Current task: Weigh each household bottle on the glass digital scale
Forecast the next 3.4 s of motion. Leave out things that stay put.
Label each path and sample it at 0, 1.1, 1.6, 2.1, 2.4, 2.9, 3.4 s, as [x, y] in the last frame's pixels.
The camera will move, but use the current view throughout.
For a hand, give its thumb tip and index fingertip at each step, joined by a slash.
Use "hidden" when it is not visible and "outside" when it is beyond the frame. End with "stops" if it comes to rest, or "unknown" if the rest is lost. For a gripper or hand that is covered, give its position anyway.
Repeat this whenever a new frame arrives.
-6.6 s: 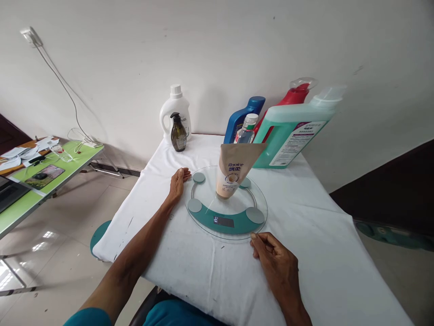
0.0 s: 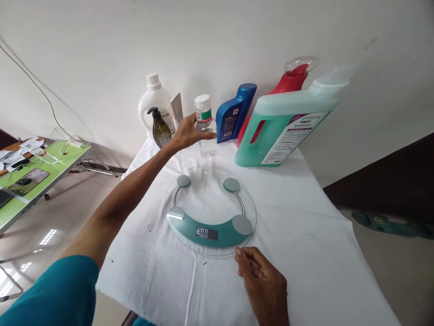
small clear bottle with white cap: [205, 127] [213, 181] stops
left hand: [217, 135]/[209, 123] [215, 204]/[212, 174] [165, 173]/[167, 176] [167, 177]/[168, 178] [167, 178]/[169, 178] [168, 178]/[169, 178] [165, 173]/[167, 175]

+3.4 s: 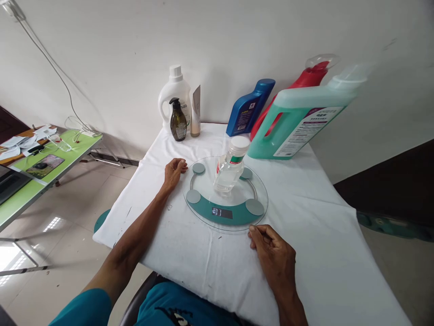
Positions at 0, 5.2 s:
large jug of green liquid: [299, 121] [305, 110]
left hand: [185, 159]/[185, 162] [331, 81]/[301, 92]

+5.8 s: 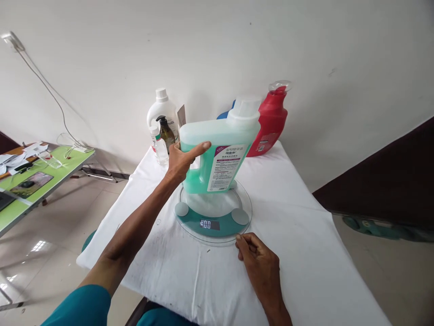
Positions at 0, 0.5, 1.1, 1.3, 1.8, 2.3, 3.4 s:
left hand: [211, 142]/[193, 153] [206, 147]/[191, 157] [166, 160]/[169, 171] [166, 169]/[167, 180] [170, 172]/[170, 182] stops

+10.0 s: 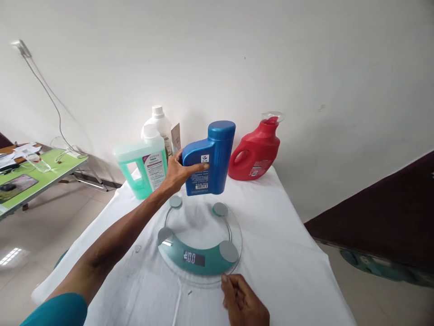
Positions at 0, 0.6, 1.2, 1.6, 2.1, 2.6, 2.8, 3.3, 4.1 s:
blue plastic bottle: [207, 163] [201, 201] stops
left hand: [209, 166]/[199, 154] [196, 213]/[189, 193] [193, 216]/[189, 192] [153, 201]/[161, 199] [155, 204]/[154, 201] [156, 202]/[157, 205] stops

